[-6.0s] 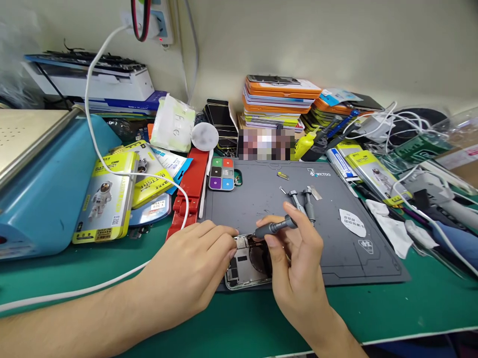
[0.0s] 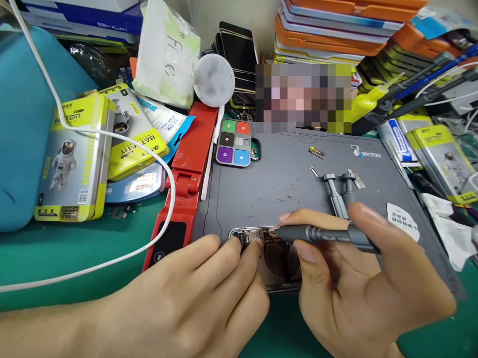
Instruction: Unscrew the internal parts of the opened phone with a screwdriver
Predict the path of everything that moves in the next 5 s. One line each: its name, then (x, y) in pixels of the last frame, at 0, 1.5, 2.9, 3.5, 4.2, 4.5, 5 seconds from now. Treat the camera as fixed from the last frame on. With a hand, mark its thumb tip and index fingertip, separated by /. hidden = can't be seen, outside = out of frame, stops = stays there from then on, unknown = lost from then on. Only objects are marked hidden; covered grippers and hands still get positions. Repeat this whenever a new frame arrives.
opened smartphone: (275, 260) (292, 263) (301, 269) stops
gray precision screwdriver: (320, 235) (410, 117) (409, 164) (440, 201) (441, 198) (470, 210) outside
left hand: (251, 301)/(259, 276) (255, 288)/(249, 280) (315, 239)/(311, 255) (326, 235)/(325, 236) (328, 233)/(330, 230) (328, 235)/(334, 235) (334, 234)/(331, 234)
right hand: (304, 233)/(328, 189) (380, 137)/(404, 70) (386, 176)/(442, 115) (429, 205)/outside (448, 201)/outside unknown

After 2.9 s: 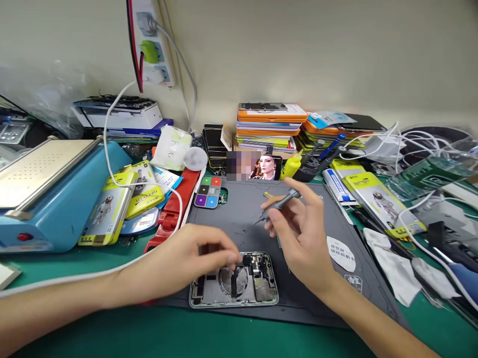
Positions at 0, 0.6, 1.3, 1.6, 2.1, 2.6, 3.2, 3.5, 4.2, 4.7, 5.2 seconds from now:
gray precision screwdriver: (278, 205) (273, 224) (273, 222) (275, 226) (277, 227) (271, 222) (268, 220) (266, 219) (265, 220) (267, 219) (276, 213)
left hand: (235, 253)/(236, 267) (244, 251)/(247, 253) (244, 249)/(248, 248) (243, 250)/(248, 251) (244, 249)/(248, 251) (245, 250)/(246, 250) (244, 251)/(248, 249) (243, 249)/(249, 250) (244, 250)/(248, 250) (242, 257)/(246, 263) (243, 327)/(230, 328)
right hand: (273, 212)/(281, 181) (274, 226)/(289, 197) (277, 223)/(290, 194) (275, 231)/(293, 202) (276, 230)/(294, 202) (276, 223)/(290, 194) (274, 218)/(282, 191) (272, 217)/(278, 191) (270, 216)/(277, 191) (274, 216)/(279, 190) (282, 209)/(290, 184)

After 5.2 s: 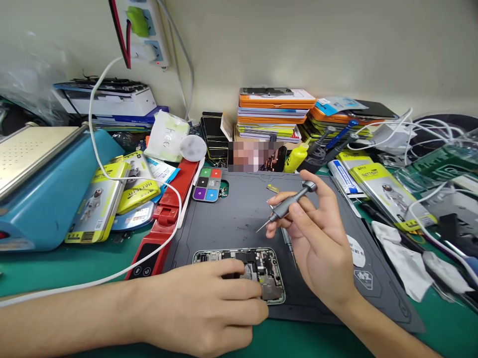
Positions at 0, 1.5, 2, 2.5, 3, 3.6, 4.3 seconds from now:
opened smartphone: (239, 273) (233, 234) (231, 234) (231, 233) (231, 233) (234, 232) (237, 233)
gray precision screwdriver: (285, 206) (292, 202) (272, 219) (262, 224) (257, 228) (258, 231) (256, 232)
left hand: (249, 329)/(235, 330) (229, 259)/(238, 262) (238, 269)/(243, 267) (237, 269)/(241, 268) (239, 272)/(244, 268) (245, 240)/(239, 263) (241, 225)/(230, 249)
right hand: (293, 201)/(301, 174) (295, 201)/(311, 171) (266, 227)/(277, 193) (264, 231)/(262, 197) (262, 235)/(251, 205) (271, 231)/(252, 212) (264, 231)/(249, 210)

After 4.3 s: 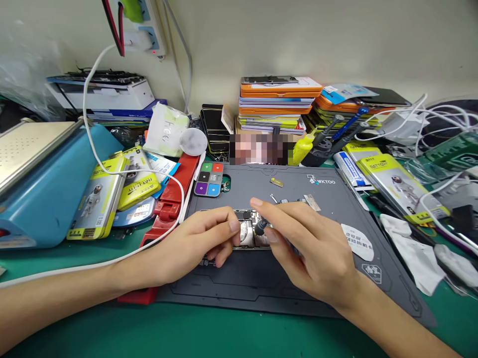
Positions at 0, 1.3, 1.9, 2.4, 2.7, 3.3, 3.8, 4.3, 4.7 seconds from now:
gray precision screwdriver: (261, 227) (260, 226) (302, 202) (287, 205) (285, 206) (283, 205) (278, 205) stops
left hand: (244, 220)/(234, 244) (243, 211)/(222, 244) (252, 238)/(248, 247) (248, 236)/(257, 237) (248, 239)/(258, 237) (246, 235)/(262, 234) (249, 238)/(265, 237) (248, 239)/(263, 239) (250, 244)/(267, 238)
right hand: (270, 225)/(253, 203) (261, 227)/(248, 204) (299, 207)/(323, 162) (294, 207)/(303, 165) (292, 206)/(303, 167) (290, 203)/(301, 172) (287, 200)/(291, 172) (286, 200)/(286, 172) (286, 198)/(285, 171)

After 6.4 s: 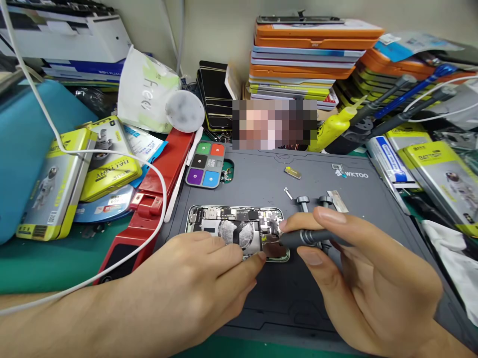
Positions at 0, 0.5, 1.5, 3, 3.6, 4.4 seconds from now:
opened smartphone: (238, 233) (236, 233) (240, 235) (241, 214) (258, 215) (260, 206)
gray precision screwdriver: (306, 238) (299, 241) (297, 246) (343, 296) (321, 240) (323, 231)
left hand: (256, 274)/(268, 261) (252, 279)/(260, 269) (259, 293)/(252, 285) (247, 235)/(260, 186) (254, 254)/(273, 219) (237, 252)/(248, 227)
right hand: (299, 251)/(316, 211) (323, 256)/(313, 204) (308, 242)/(292, 221) unknown

